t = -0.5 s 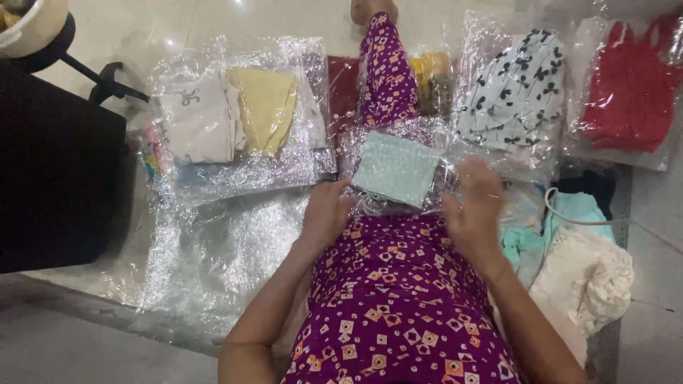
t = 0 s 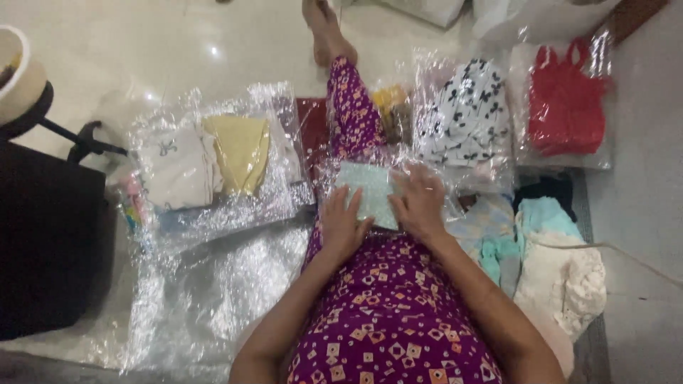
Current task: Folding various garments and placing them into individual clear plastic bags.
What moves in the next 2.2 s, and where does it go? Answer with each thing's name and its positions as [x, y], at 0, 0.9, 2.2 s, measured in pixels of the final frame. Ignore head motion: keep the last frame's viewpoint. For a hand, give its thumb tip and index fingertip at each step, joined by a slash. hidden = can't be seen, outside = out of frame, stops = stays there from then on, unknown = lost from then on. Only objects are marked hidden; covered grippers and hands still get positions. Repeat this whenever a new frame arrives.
mint green garment in a clear plastic bag: [370, 194] [449, 96] [474, 100]
left hand: [372, 215]/[359, 188] [366, 136]/[342, 108] [491, 130]/[494, 87]
right hand: [390, 192]/[395, 170] [518, 162]/[549, 145] [497, 89]/[521, 63]

